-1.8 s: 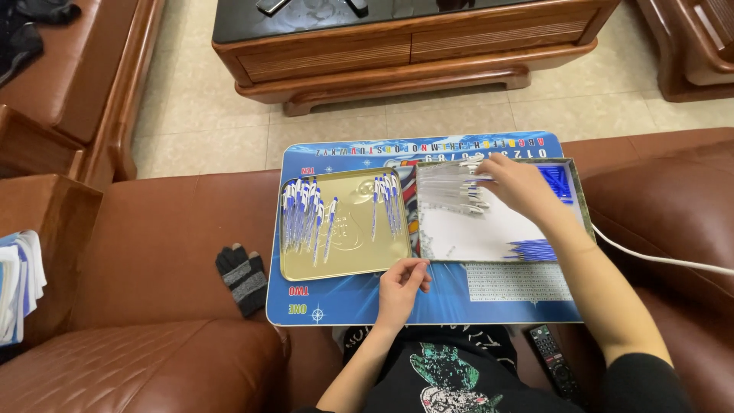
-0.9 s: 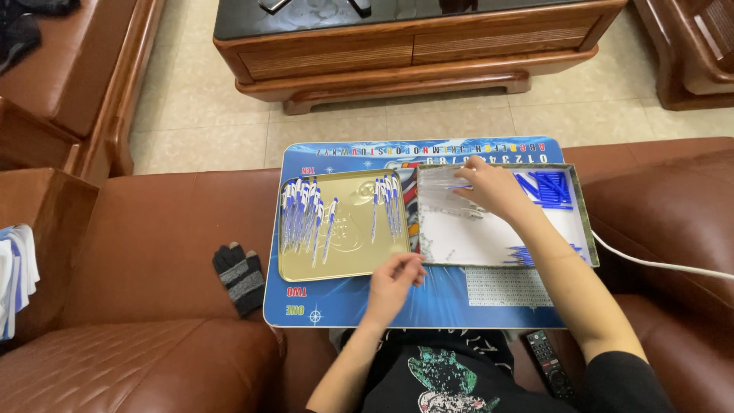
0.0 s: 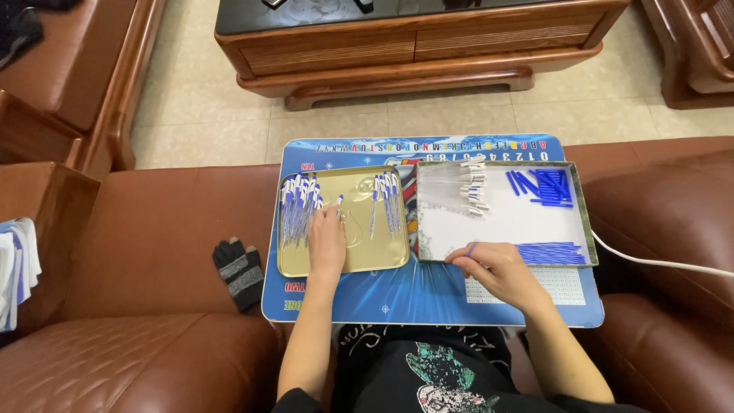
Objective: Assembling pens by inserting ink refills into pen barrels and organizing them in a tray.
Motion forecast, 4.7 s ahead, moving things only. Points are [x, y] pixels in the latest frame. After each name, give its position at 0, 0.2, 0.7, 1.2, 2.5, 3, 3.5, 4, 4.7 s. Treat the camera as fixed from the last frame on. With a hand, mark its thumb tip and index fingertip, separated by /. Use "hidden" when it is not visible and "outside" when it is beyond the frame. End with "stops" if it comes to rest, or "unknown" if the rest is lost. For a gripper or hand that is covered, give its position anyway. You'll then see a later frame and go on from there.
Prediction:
thin blue ink refill: [470, 251] [470, 249] [465, 259] [464, 263] [465, 267] [467, 271] [465, 271] [473, 264] [485, 256]
clear pen barrel with white clip: [338, 212] [349, 215] [423, 242] [430, 250] [428, 248] [429, 247] [430, 251] [432, 253] [447, 259]
left hand: [339, 226]/[338, 209] [352, 222]/[353, 202] [426, 244]/[424, 230] [429, 255]/[430, 242] [428, 252]/[428, 242] [429, 250]/[429, 244] [432, 251]/[431, 248] [436, 258]/[434, 249] [450, 269]/[444, 257]
right hand: [454, 258]/[448, 262] [456, 248]/[444, 249] [455, 253]/[443, 249] [455, 257]/[441, 262] [446, 255]/[437, 250] [442, 257]/[435, 252] [443, 256]/[436, 250] [448, 256]/[437, 257] [477, 248]/[453, 247]

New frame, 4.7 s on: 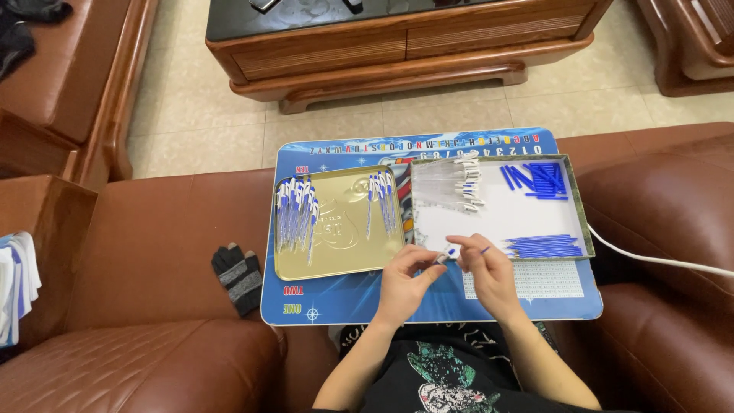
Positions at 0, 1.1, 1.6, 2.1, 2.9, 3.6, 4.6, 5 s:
thin blue ink refill: [479, 252] [536, 252] [522, 209] [525, 217] [466, 274] [504, 265] [519, 230] [446, 229]
clear pen barrel with white clip: [442, 257] [447, 269] [436, 262] [432, 260] [453, 267] [472, 248] [510, 204] [475, 210]
blue pen plunger: [452, 251] [490, 250] [512, 190] [522, 192] stops
thin blue ink refill: hidden hidden hidden hidden hidden [446, 261] [452, 247] [423, 231]
left hand: [446, 266]/[439, 255] [453, 273]/[452, 259] [440, 269]/[440, 257] [431, 265]/[435, 251] [417, 252]/[415, 247] [443, 268]/[443, 258] [436, 267]/[436, 261] [417, 258]/[419, 254]
right hand: [472, 245]/[448, 245] [503, 234]/[498, 243] [523, 214]/[521, 205] [510, 215]/[506, 205] [449, 281]/[444, 258] [467, 256]/[464, 246] [476, 220]/[477, 215] [432, 242]/[434, 239]

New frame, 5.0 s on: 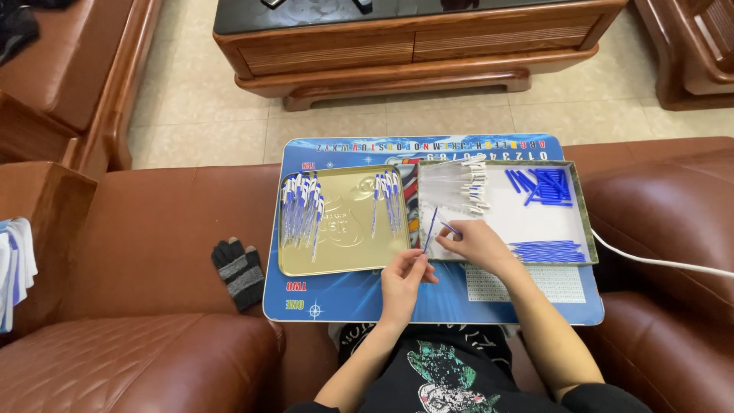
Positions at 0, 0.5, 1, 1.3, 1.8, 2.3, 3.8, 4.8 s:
thin blue ink refill: [453, 231] [454, 229] [463, 244] [474, 257] hidden hidden hidden [494, 222]
clear pen barrel with white clip: [483, 213] [446, 218] [452, 226] [460, 233] [460, 217] hidden hidden [459, 223]
thin blue ink refill: [430, 232] [418, 236] [430, 243] [442, 254] [467, 225] [462, 212] hidden hidden
left hand: [424, 258]/[426, 254] [418, 254]/[421, 249] [435, 262]/[437, 257] [443, 266]/[442, 253] [383, 283]/[387, 274] [373, 273]/[377, 263] [419, 258]/[430, 257] [432, 261]/[442, 261]
right hand: [439, 243]/[440, 240] [437, 233]/[438, 230] [437, 248]/[437, 239] [446, 259]/[441, 251] [470, 226]/[478, 223] [472, 212]/[479, 212] [463, 176]/[449, 158] [485, 229]/[485, 225]

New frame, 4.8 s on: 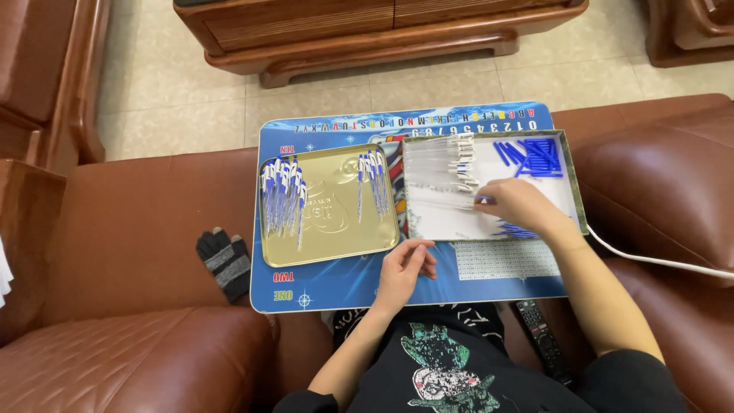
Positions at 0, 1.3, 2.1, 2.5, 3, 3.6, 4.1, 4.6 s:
thin blue ink refill: [486, 201] [483, 155] hidden hidden [431, 155] [530, 233] [484, 234] [464, 257]
clear pen barrel with white clip: [450, 203] [451, 154] hidden hidden hidden hidden hidden hidden
clear pen barrel with white clip: [302, 216] [302, 216] [302, 216] [302, 216] [302, 216] [302, 201] [360, 213] [419, 245]
left hand: [423, 246]/[433, 246] [421, 248]/[433, 248] [422, 250]/[433, 248] [421, 250]/[432, 247] [416, 251]/[427, 247] [316, 210]/[309, 204] [366, 220]/[367, 207] [420, 246]/[430, 234]
right hand: [477, 209]/[476, 204] [472, 168]/[475, 149] [433, 151]/[417, 138] [428, 160]/[422, 149] [423, 157]/[422, 146] [526, 223]/[499, 234] [484, 228]/[465, 237] [460, 253]/[441, 255]

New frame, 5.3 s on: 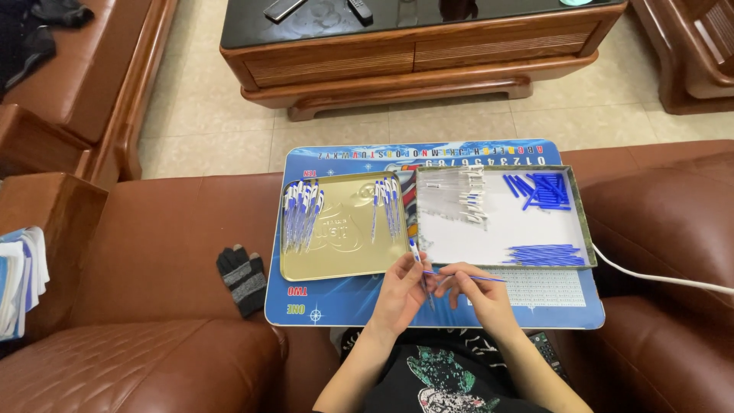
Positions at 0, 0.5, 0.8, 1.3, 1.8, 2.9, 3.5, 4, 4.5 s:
thin blue ink refill: [464, 276] [465, 277] [470, 283] [465, 286] [469, 284] [491, 279] [620, 245] hidden hidden
clear pen barrel with white clip: [420, 265] [423, 266] [429, 270] [431, 270] [432, 275] [437, 283] [423, 282] [419, 274] [417, 275]
blue pen plunger: hidden hidden hidden hidden hidden [453, 273] [574, 217] [528, 176] [509, 174]
left hand: [422, 263]/[426, 256] [423, 260]/[427, 255] [431, 266]/[427, 260] [435, 267]/[427, 261] [439, 274]/[434, 262] [451, 281]/[448, 286] [438, 274]/[441, 296] [429, 269]/[437, 273] [435, 271]/[440, 272]
right hand: [460, 273]/[441, 272] [451, 273]/[435, 267] [448, 276]/[434, 269] [442, 272]/[437, 265] [442, 278]/[435, 275] [457, 273]/[450, 269] [598, 211]/[584, 215] [524, 179]/[525, 172] [511, 181]/[510, 170]

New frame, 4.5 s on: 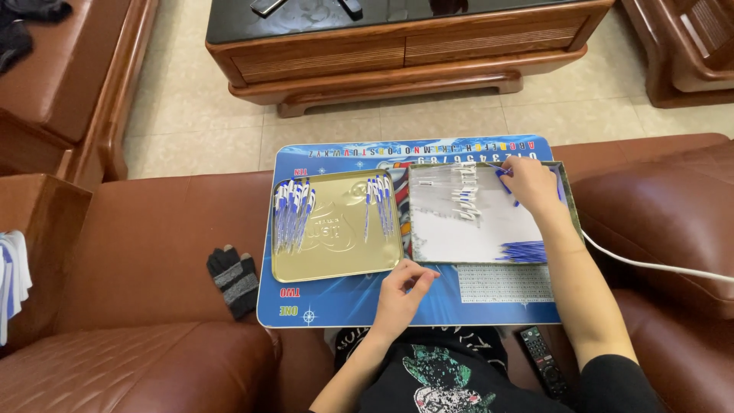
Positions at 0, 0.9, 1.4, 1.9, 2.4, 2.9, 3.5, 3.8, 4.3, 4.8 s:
thin blue ink refill: hidden [484, 253] [481, 243] [580, 206] [537, 178] [506, 158] [490, 170] [482, 176] [469, 186] [461, 206]
clear pen barrel with white clip: [414, 278] [446, 245] [446, 231] [541, 174] [454, 177] [479, 146] [444, 171] [436, 170] [442, 169] [442, 169]
thin blue ink refill: hidden hidden [439, 259] [438, 253] [433, 250] [434, 245] stops
left hand: [432, 273]/[437, 274] [401, 254]/[413, 247] [438, 271]/[439, 264] [430, 268]/[434, 262] [428, 267]/[430, 261] stops
right hand: [506, 180]/[505, 169] [448, 255]/[439, 238] [445, 238]/[444, 226] [534, 179]/[530, 172] [448, 181]/[444, 174] [475, 155]/[473, 152] [461, 171]/[457, 165] [453, 177]/[451, 171] [442, 184]/[435, 184] [447, 208]/[446, 205]

